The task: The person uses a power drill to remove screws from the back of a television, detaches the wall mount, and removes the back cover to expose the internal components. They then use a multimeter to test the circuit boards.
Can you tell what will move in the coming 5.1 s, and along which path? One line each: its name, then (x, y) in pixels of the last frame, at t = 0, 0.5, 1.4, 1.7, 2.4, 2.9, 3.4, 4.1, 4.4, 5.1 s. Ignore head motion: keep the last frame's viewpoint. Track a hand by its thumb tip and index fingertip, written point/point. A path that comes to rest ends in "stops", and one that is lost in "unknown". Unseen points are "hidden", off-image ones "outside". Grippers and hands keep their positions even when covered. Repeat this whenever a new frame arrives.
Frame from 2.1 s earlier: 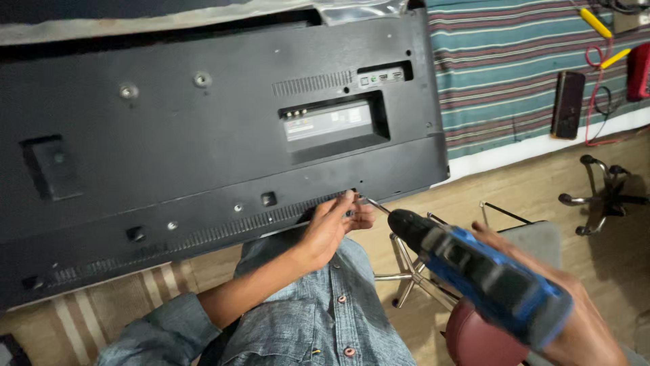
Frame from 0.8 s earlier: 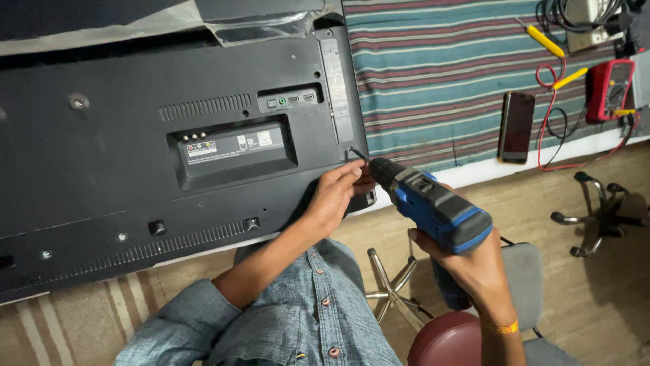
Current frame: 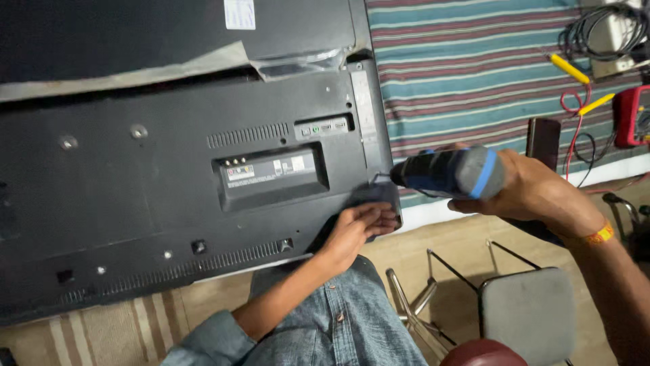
blue and black cordless drill: (452, 173) (472, 175) (447, 146) (451, 126) (413, 47) (424, 75) (404, 155) (389, 142) (397, 137) (332, 124)
left hand: (375, 210)/(388, 209) (353, 177)/(365, 175) (317, 108)/(330, 105) (343, 120)/(355, 122) (345, 143)/(360, 144) (334, 131)/(348, 132) (279, 148)/(290, 146) (259, 145)/(271, 147) (255, 144)/(264, 146) (263, 160)/(276, 157)
right hand: (452, 206)/(459, 169) (467, 213)/(473, 181) (429, 187)/(436, 154) (437, 165)/(452, 131) (420, 94)/(408, 47) (427, 121)/(428, 90) (413, 200)/(402, 164) (384, 188)/(384, 153) (390, 180)/(387, 149) (335, 165)/(339, 137)

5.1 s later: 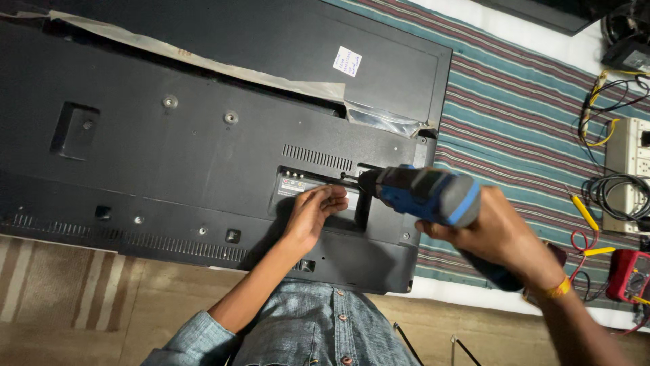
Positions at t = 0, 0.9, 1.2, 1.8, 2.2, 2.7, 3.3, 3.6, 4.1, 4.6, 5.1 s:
blue and black cordless drill: (425, 193) (436, 174) (517, 226) (548, 208) (534, 192) (534, 181) (531, 128) (530, 139) (550, 227) (454, 143) (431, 148)
left hand: (326, 188)/(338, 191) (331, 182)/(343, 185) (372, 162)/(379, 169) (413, 169)/(419, 182) (442, 160)/(450, 161) (443, 159)/(451, 156) (430, 197)/(444, 199) (413, 188)/(425, 189) (405, 142)/(415, 156) (346, 136)/(356, 133) (359, 132)/(370, 134)
right hand: (417, 229)/(425, 205) (445, 218)/(445, 190) (504, 267)/(511, 233) (517, 232)/(530, 207) (505, 214)/(517, 197) (505, 203)/(514, 188) (523, 171)/(535, 147) (518, 179)/(529, 163) (523, 261)/(534, 231) (434, 179)/(445, 158) (418, 179)/(426, 139)

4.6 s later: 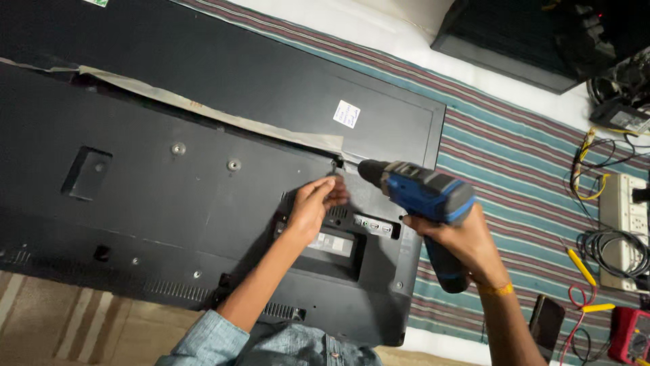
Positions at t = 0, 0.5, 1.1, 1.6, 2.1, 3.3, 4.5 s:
blue and black cordless drill: (425, 192) (404, 196) (408, 188) (413, 185) (392, 139) (316, 273) (261, 222)
left hand: (331, 182)/(341, 180) (343, 179)/(353, 181) (349, 177)/(358, 177) (352, 175)/(362, 176) (341, 208)/(353, 211) (209, 193)/(223, 206) outside
right hand: (407, 225)/(418, 206) (392, 224)/(401, 188) (396, 217)/(402, 176) (400, 215)/(409, 186) (384, 177)/(395, 150) (293, 313)/(305, 270) (218, 239)/(257, 218)

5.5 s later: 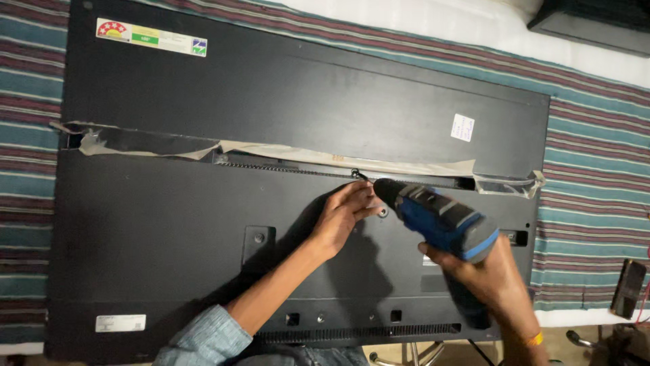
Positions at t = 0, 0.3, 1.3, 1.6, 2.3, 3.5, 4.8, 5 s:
blue and black cordless drill: (443, 222) (428, 179) (319, 330) (209, 230) (176, 206) (95, 185) outside outside
left hand: (365, 193)/(371, 186) (369, 207)/(378, 197) (243, 164)/(261, 165) (222, 175)/(236, 169) (229, 168)/(243, 162) (239, 190)/(252, 186) (49, 242)/(22, 221) (29, 265)/outside
right hand: (426, 250)/(435, 234) (429, 205)/(436, 177) (386, 281)/(382, 212) (296, 217)/(310, 196) (288, 219)/(304, 184) (258, 161)/(258, 125) (196, 278)/(200, 246) (163, 288)/(164, 252)

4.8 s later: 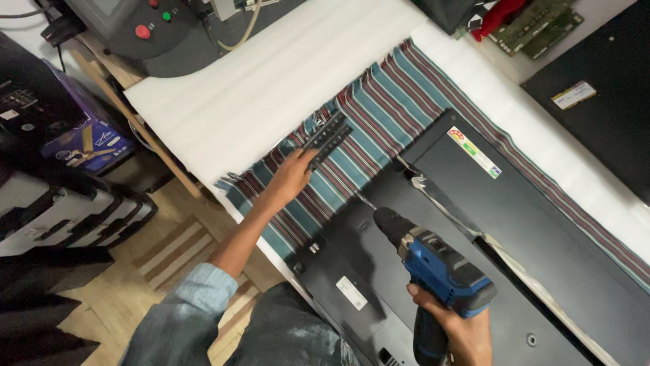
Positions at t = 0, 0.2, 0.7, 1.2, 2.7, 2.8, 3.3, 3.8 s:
blue and black cordless drill: (443, 270) (427, 256) (352, 167) (311, 66) hidden hidden hidden (345, 100)
black plastic TV back cover: (457, 320) (457, 320) (457, 320) (457, 320) outside outside outside outside
left hand: (307, 172)/(315, 152) (300, 176)/(305, 153) (332, 214)/(327, 200) (279, 96)/(265, 87) (362, 354)/(428, 343) (363, 350)/(427, 342) (469, 316)/(495, 301) outside
right hand: (411, 292)/(424, 275) (396, 278)/(411, 258) (341, 202)/(353, 180) (414, 325)/(433, 320) outside outside outside outside

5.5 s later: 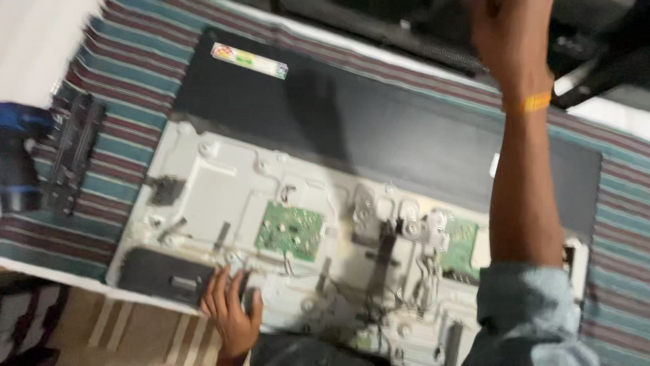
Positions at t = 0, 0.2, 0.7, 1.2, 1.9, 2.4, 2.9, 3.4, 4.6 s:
left hand: (258, 289)/(239, 270) (260, 292)/(243, 272) (311, 314)/(312, 302) (259, 284)/(250, 265) (261, 281)/(255, 263) (257, 281)/(253, 264) (255, 277)/(251, 264) (257, 275)/(253, 263) (411, 337)/(402, 305)

